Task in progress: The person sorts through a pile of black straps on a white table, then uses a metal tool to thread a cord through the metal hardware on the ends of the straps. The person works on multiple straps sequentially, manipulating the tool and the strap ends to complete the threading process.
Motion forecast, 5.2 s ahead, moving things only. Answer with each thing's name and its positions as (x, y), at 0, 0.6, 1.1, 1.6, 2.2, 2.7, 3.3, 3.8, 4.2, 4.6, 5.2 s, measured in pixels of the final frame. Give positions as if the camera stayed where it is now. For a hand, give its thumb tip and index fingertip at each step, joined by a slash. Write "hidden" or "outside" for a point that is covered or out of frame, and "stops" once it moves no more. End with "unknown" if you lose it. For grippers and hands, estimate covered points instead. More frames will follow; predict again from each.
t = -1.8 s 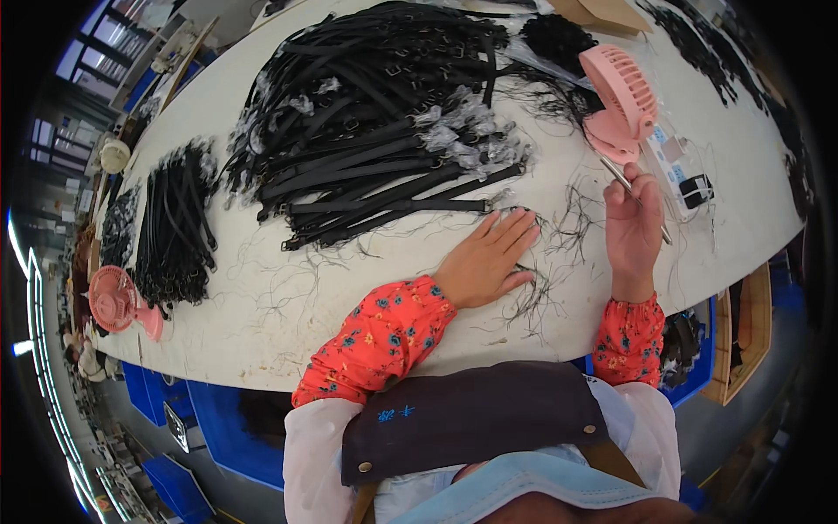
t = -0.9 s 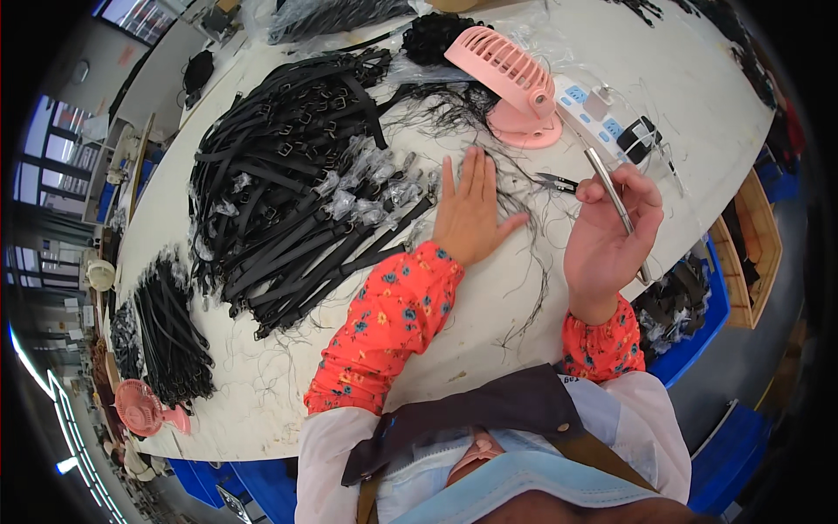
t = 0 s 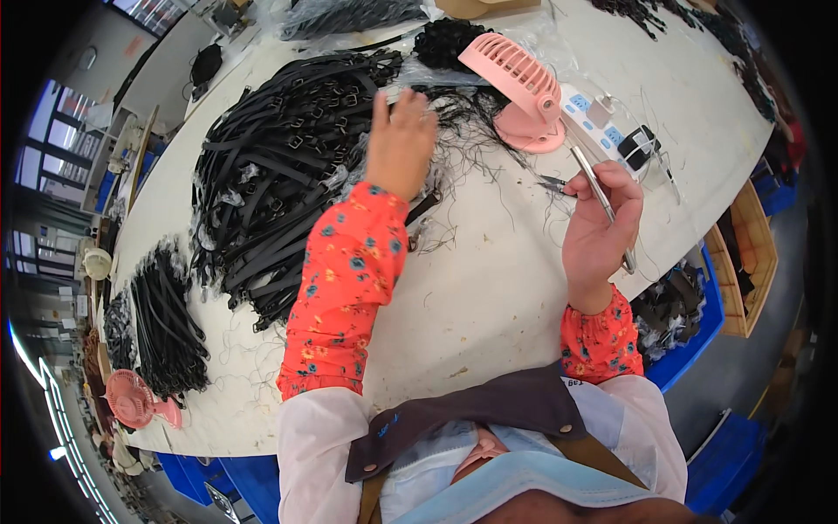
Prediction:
corded metal pen tool: (602, 204) (539, 219) (462, 270) (425, 289) (425, 241) (420, 325) (422, 280) (418, 293) stops
left hand: (437, 146)/(437, 118) (364, 270)/(344, 239) (343, 350)/(352, 326) (302, 312)/(302, 285) (378, 329)/(375, 315) (371, 329)/(370, 319) (382, 336)/(382, 329) (385, 330)/(385, 327) stops
right hand: (642, 206)/(603, 170) (570, 204)/(514, 197) (447, 280)/(435, 272) (418, 298)/(405, 296) (410, 249)/(399, 244) (417, 322)/(398, 321) (410, 285)/(399, 294) (403, 294)/(404, 313) stops

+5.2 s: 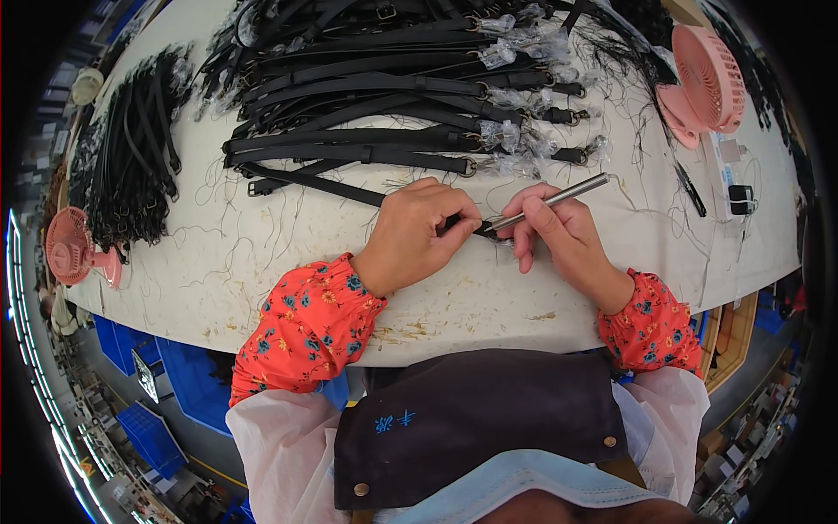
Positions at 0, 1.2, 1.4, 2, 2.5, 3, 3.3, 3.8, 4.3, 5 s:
corded metal pen tool: (547, 203) (573, 193) (570, 194) (553, 200) (552, 201) (552, 200) (551, 200) (573, 199) stops
left hand: (471, 223)/(473, 221) (482, 225)/(478, 223) (481, 226)/(478, 223) (479, 216)/(475, 215) (480, 215)/(475, 215) (480, 216)/(475, 215) (481, 215)/(474, 216) (461, 226)/(466, 204) (463, 219)/(474, 207) (476, 251)/(492, 244)
right hand: (530, 198)/(506, 221) (568, 181)/(535, 202) (562, 184)/(531, 207) (536, 197)/(514, 228) (534, 197)/(514, 232) (534, 197)/(511, 227) (534, 197)/(511, 227) (556, 191)/(523, 215) (560, 192)/(527, 197) (561, 187)/(528, 185)

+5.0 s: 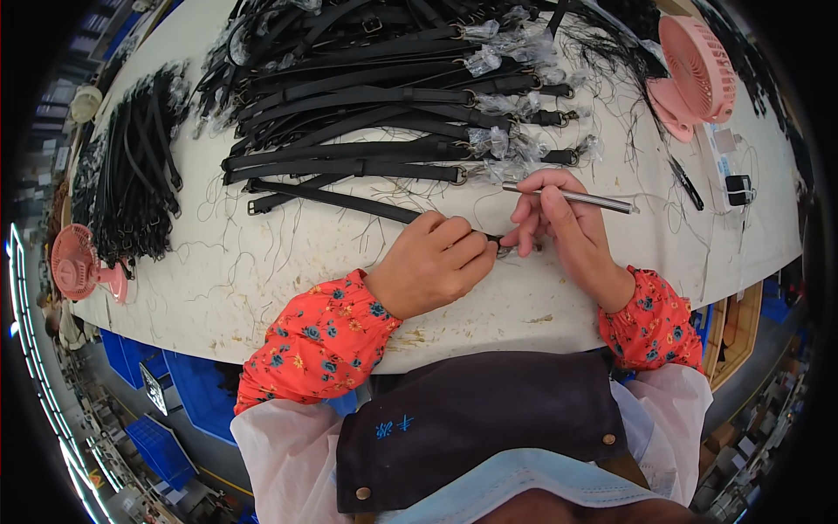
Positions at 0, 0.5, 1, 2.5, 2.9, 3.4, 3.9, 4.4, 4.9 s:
corded metal pen tool: (567, 196) (554, 204) (546, 209) (557, 199) (556, 200) (550, 202) stops
left hand: (471, 257)/(487, 250) (476, 233)/(474, 228) (477, 233)/(475, 227) (470, 235)/(480, 224) (476, 243)/(480, 229) (475, 239)/(477, 232) stops
right hand: (550, 190)/(518, 189) (538, 198)/(516, 230) (525, 208)/(522, 254) (540, 192)/(520, 229) (536, 194)/(516, 229) (530, 199)/(511, 227) (526, 202)/(507, 227) stops

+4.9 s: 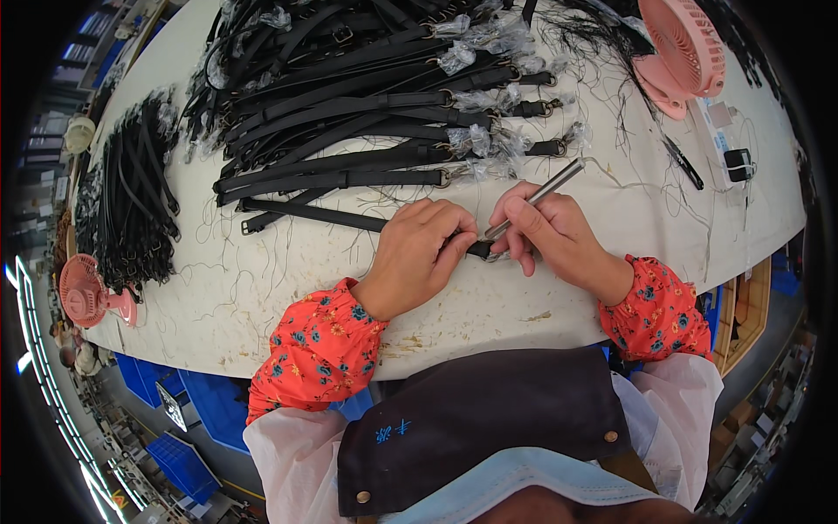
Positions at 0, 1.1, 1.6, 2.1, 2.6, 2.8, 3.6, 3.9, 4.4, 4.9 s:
corded metal pen tool: (534, 199) (544, 217) (562, 192) (538, 202) stops
black strap with clasp: (367, 221) (356, 268) stops
black strap with clasp: (343, 178) (354, 220) (366, 223) stops
right hand: (511, 200)/(497, 226) (516, 215)/(500, 201) (538, 185)/(507, 182) (517, 204)/(503, 230) (510, 209)/(509, 248) (509, 210)/(511, 254) (513, 205)/(502, 240) (513, 202)/(497, 228) stops

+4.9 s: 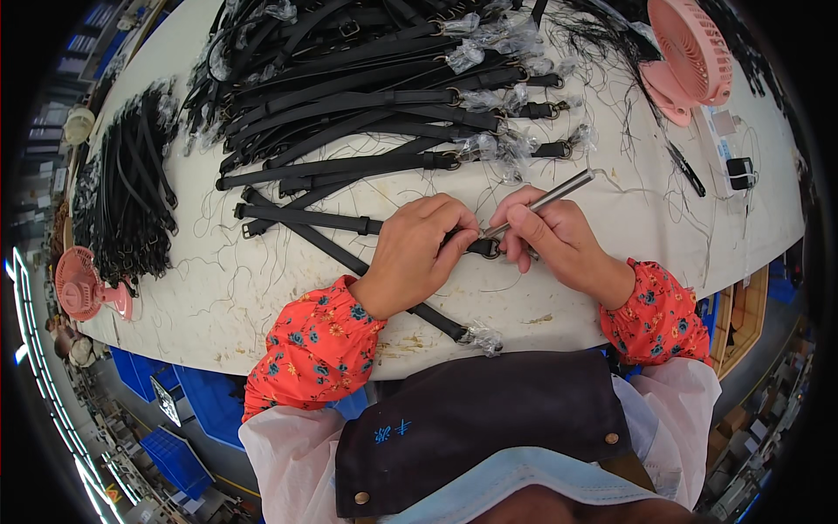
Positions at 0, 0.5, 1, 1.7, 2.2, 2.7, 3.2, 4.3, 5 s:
corded metal pen tool: (538, 203) (543, 203) (582, 202) (724, 100) (714, 85) (673, 156) (532, 237) (551, 193) (551, 212)
black strap with clasp: (371, 227) (369, 227) (381, 230) (382, 224) (382, 226) (368, 219) (363, 222) (388, 227) (365, 223)
left hand: (468, 234)/(467, 228) (456, 224)/(457, 205) (451, 243)/(454, 235) (456, 238)/(463, 223) (460, 240)/(466, 226) (456, 231)/(463, 220) (453, 242)/(451, 228) (446, 224)/(447, 221) (460, 224)/(458, 221)
right hand: (515, 207)/(499, 234) (518, 205)/(502, 235) (557, 196)/(535, 179) (688, 77)/(734, 65) (683, 60)/(725, 53) (639, 127)/(663, 100) (511, 242)/(502, 229) (527, 198)/(496, 219) (520, 216)/(502, 230)

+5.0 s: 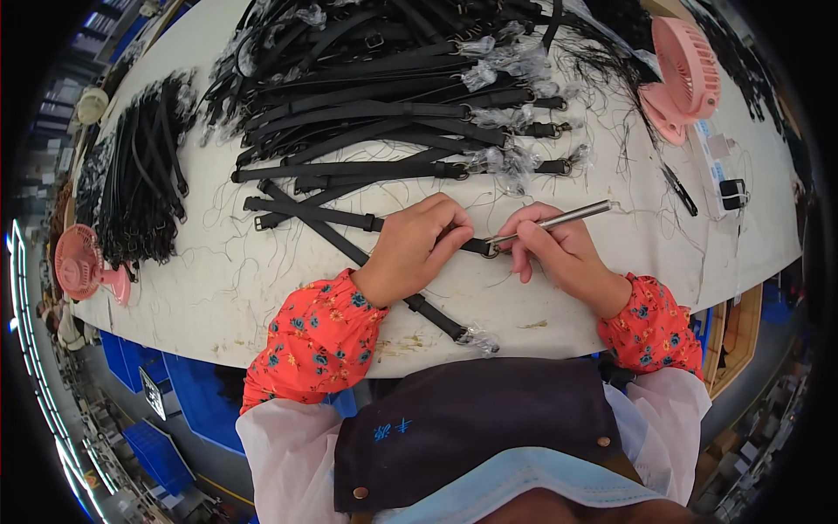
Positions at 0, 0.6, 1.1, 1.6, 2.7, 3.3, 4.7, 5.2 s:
corded metal pen tool: (550, 223) (545, 222) (545, 222) (552, 227) (550, 220) (532, 249) (554, 215) (544, 219)
left hand: (464, 231)/(462, 228) (466, 232)/(464, 229) (469, 231)/(463, 230) (449, 254)/(458, 242) (459, 250)/(464, 237) (458, 240)/(459, 230) (470, 246)/(467, 239) (470, 247)/(467, 238)
right hand: (521, 225)/(503, 238) (515, 224)/(497, 236) (515, 225)/(497, 236) (523, 230)/(502, 238) (523, 221)/(505, 234) (500, 258)/(495, 236) (534, 222)/(509, 230) (519, 225)/(505, 252)

